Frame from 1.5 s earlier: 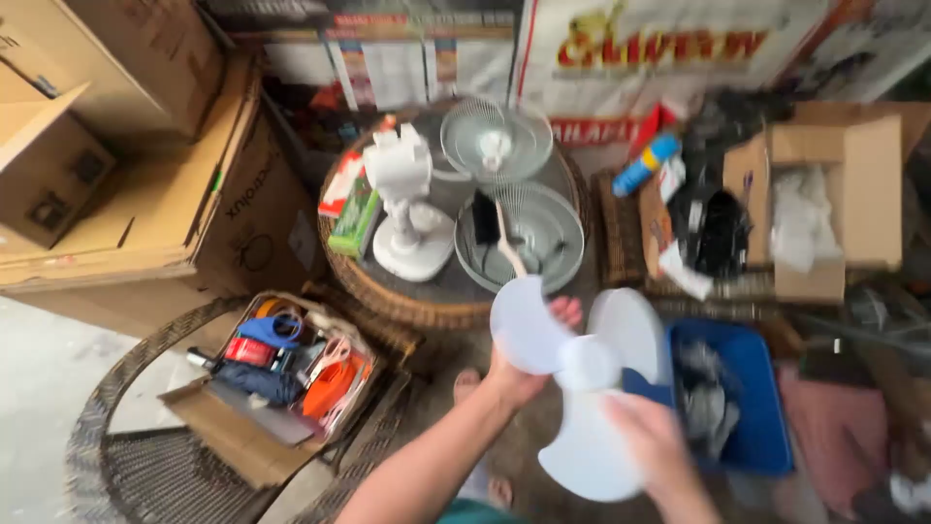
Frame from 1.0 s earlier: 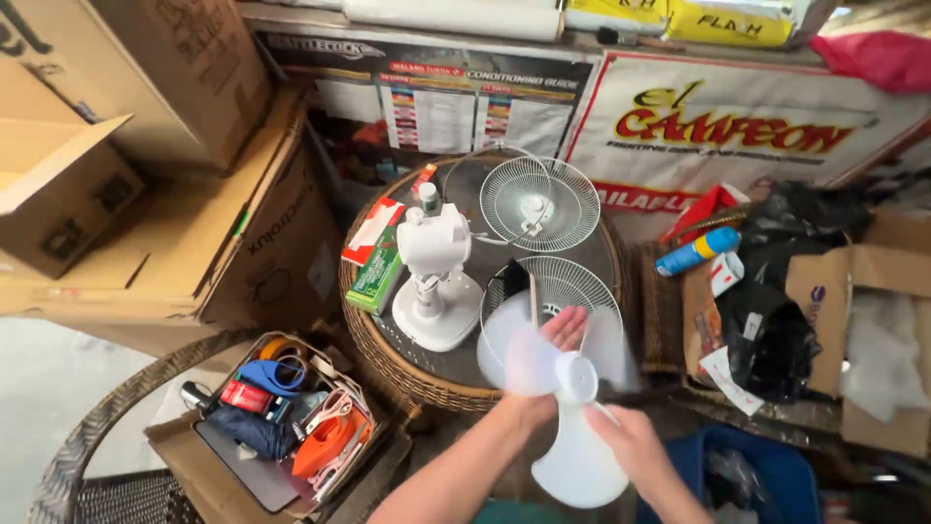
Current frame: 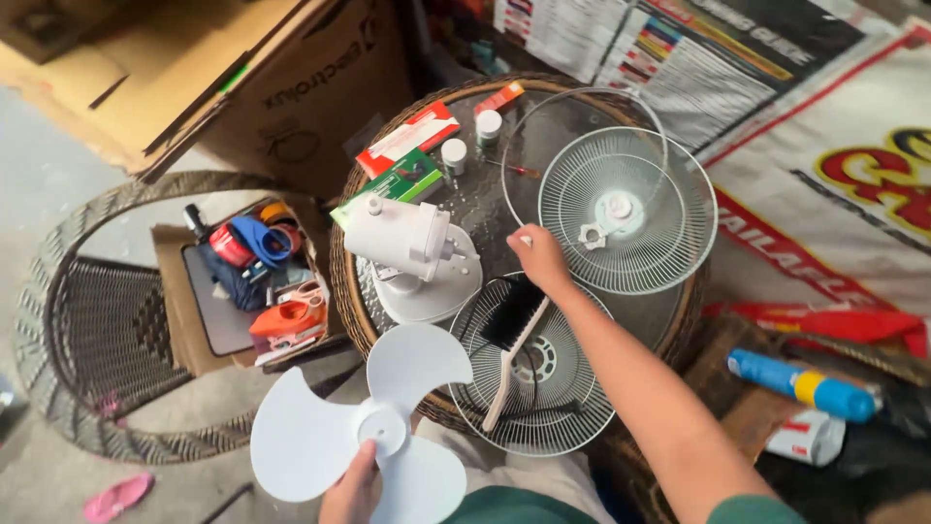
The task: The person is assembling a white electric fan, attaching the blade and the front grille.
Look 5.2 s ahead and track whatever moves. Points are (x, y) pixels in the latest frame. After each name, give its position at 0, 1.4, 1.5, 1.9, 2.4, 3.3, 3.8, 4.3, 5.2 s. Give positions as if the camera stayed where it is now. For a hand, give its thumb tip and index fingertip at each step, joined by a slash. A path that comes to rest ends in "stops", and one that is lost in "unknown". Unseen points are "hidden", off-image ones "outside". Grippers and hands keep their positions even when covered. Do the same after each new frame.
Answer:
white three-blade fan propeller: (380, 428) (429, 442) (426, 450) (420, 443) (453, 427) (560, 420) (518, 359) (509, 345) (500, 356)
hand brush with black bristles: (514, 338) (538, 335) (566, 319) (616, 197) (609, 212) stops
rear wire fan grille with open hub: (532, 361) (532, 361) (532, 361) (532, 361) (532, 361) (596, 333) (801, 332) (788, 297) (483, 285)
small white blade cap: (525, 240) (488, 220) stops
left hand: (367, 443)/(370, 419) (424, 456)/(417, 449) (418, 463)/(414, 457) (412, 454)/(412, 449) (443, 434)/(440, 431) (547, 410)/(576, 400) (512, 352)/(519, 360) (493, 343)/(476, 342) (413, 345)/(403, 300)
right hand: (510, 242)/(516, 238) (544, 375)/(544, 367) (577, 365)/(577, 362) (635, 238)/(634, 231) (640, 285)/(657, 283) (684, 384)/(693, 364) outside outside (594, 259)/(599, 247)

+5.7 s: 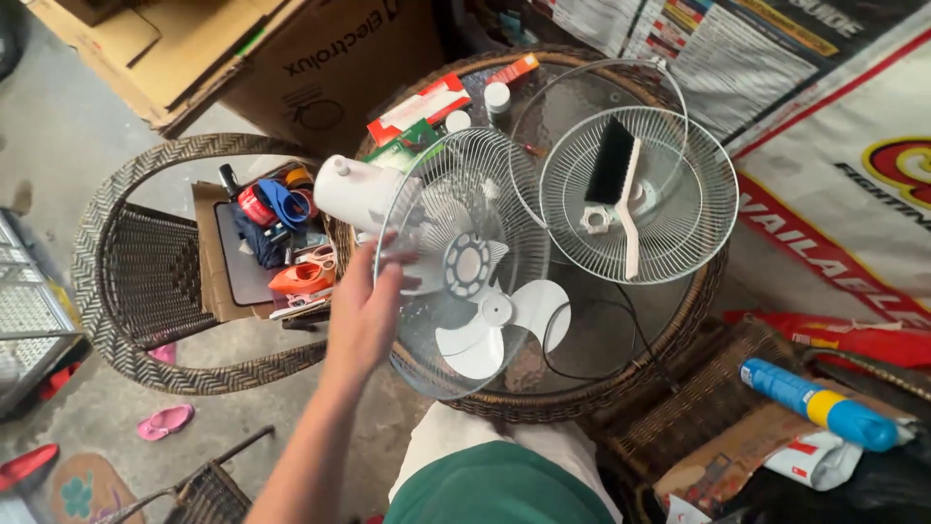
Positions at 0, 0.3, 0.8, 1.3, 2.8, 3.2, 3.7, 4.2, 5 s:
rear wire fan grille with open hub: (465, 265) (456, 230) (430, 235) (440, 224) (402, 199) (396, 203) (432, 215) (444, 211) (452, 222)
left hand: (395, 266)/(394, 229) (413, 185)/(417, 123) (462, 131)/(452, 134) (420, 142)/(440, 101) (354, 213)/(324, 142) stops
right hand: (567, 335)/(574, 329) (503, 297)/(528, 245) (428, 241)/(442, 203) (461, 227)/(462, 202) (431, 218)/(443, 185) (438, 218)/(432, 189) (450, 221)/(446, 195) (458, 210)/(460, 191) (473, 215)/(466, 205)

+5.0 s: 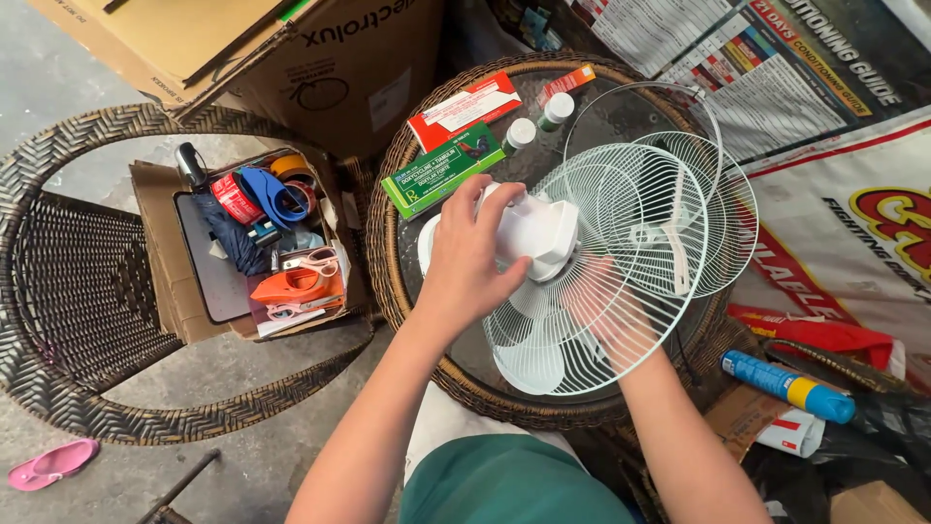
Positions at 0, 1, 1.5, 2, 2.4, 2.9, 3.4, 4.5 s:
rear wire fan grille with open hub: (594, 268) (604, 253) (587, 263) (555, 256) (542, 255) (508, 259) (501, 257) (479, 246)
white fan motor and base: (524, 234) (526, 238) (542, 249) (594, 250) stops
white plastic lock nut ring: (643, 234) (643, 234) (643, 234) (643, 234) (643, 234) (643, 234) (634, 262) (507, 267)
left hand: (526, 264)/(518, 189) (528, 268)/(521, 193) (516, 306)/(544, 274) (477, 299)/(518, 318) (496, 315)/(512, 333) (490, 312)/(509, 332) (492, 313)/(509, 328) (481, 310)/(506, 324)
right hand: (592, 254)/(573, 239) (591, 239)/(574, 228) (569, 265)/(562, 239) (556, 283)/(561, 235) (592, 280)/(584, 239) (645, 269)/(658, 256) (632, 268)/(645, 267) (517, 272)/(519, 241)

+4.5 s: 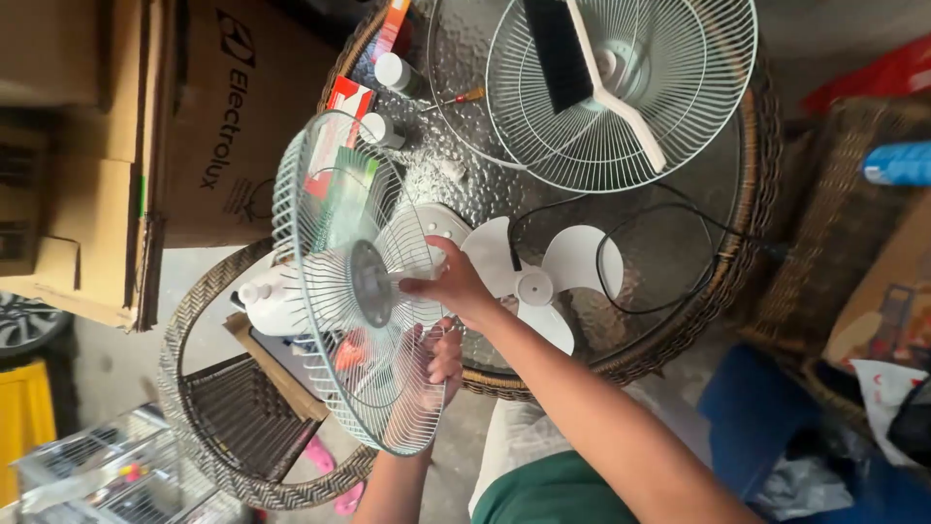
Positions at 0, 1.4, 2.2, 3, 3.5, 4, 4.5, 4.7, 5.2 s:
rear wire fan grille with open hub: (367, 284) (338, 278) (338, 273) (337, 279) (328, 291) (333, 297) (343, 293) (346, 292) (340, 301)
white plastic lock nut ring: (422, 272) (377, 254) (383, 266) (388, 292) (379, 297) (381, 293) (383, 292) (385, 286) (383, 282)
left hand: (416, 327)/(445, 325) (318, 314)/(270, 221) (299, 231)/(244, 142) (295, 175)/(278, 98) (281, 212)/(253, 135) (301, 241)/(261, 170) (346, 253)/(305, 175) (340, 260)/(306, 182) (301, 334)/(289, 269)
right hand: (403, 287)/(423, 240) (360, 264)/(388, 218) (369, 272)/(407, 238) (374, 309)/(402, 293) (361, 317)/(385, 301) (364, 312)/(394, 288) (365, 312)/(396, 284) (367, 306)/(394, 280) (373, 295)/(405, 253)

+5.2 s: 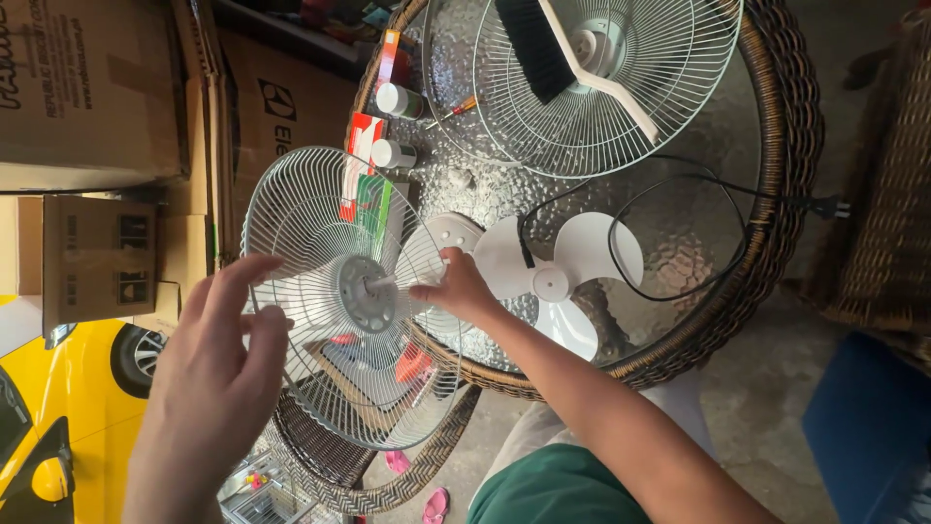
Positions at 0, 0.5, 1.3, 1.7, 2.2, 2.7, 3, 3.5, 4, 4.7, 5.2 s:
rear wire fan grille with open hub: (359, 295) (361, 293) (361, 290) (361, 296) (362, 295) (362, 299) (362, 296) (360, 294) (370, 290) (415, 282) (433, 285)
white plastic lock nut ring: (420, 281) (422, 291) (427, 291) (426, 297) (426, 294) (427, 294) (428, 295) (429, 294) (439, 295) (449, 300) hidden
left hand: (274, 312)/(269, 259) (270, 251)/(275, 198) (263, 237)/(280, 198) (265, 246)/(281, 219) (282, 244)/(289, 213) (293, 296)/(278, 238) (281, 269)/(268, 217) (258, 273)/(237, 202) (282, 304)/(260, 212) (282, 402)/(256, 352) (453, 453)/(369, 375)
right hand: (409, 293)/(444, 253) (406, 310)/(445, 284) (412, 311)/(444, 292) (411, 318)/(441, 295) (410, 315)/(444, 286) (411, 315)/(446, 284) (412, 318)/(449, 291) (412, 317)/(449, 293) (422, 313)/(449, 296) (434, 317)/(461, 296) (458, 315)/(465, 299)

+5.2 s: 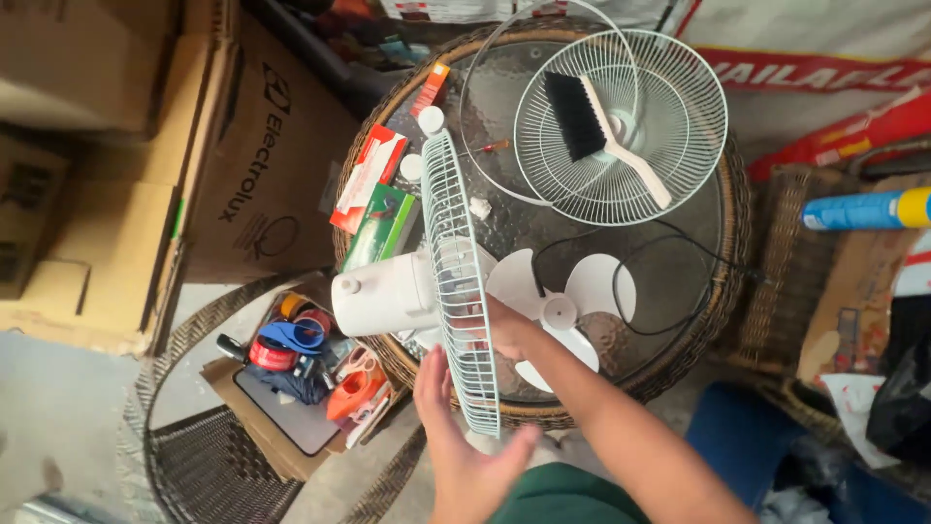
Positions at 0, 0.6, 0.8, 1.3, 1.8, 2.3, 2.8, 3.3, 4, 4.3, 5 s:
rear wire fan grille with open hub: (460, 284) (478, 255) (477, 255) (473, 253) (470, 253) (463, 254) stops
white plastic lock nut ring: hidden hidden hidden (503, 250) (484, 250) (484, 256) stops
left hand: (530, 431)/(431, 358) (488, 346)/(447, 346) (489, 342)/(450, 345) (486, 344)/(450, 341) (480, 356)/(450, 342) (474, 354)/(449, 345) (474, 355)/(452, 347) stops
right hand: (451, 321)/(452, 307) (480, 287)/(480, 274) (509, 282)/(506, 275) (503, 268)/(488, 228) (471, 276)/(472, 236) (467, 277)/(466, 229) (466, 276)/(456, 232) (483, 248)/(477, 257) (470, 280)/(459, 240) stops

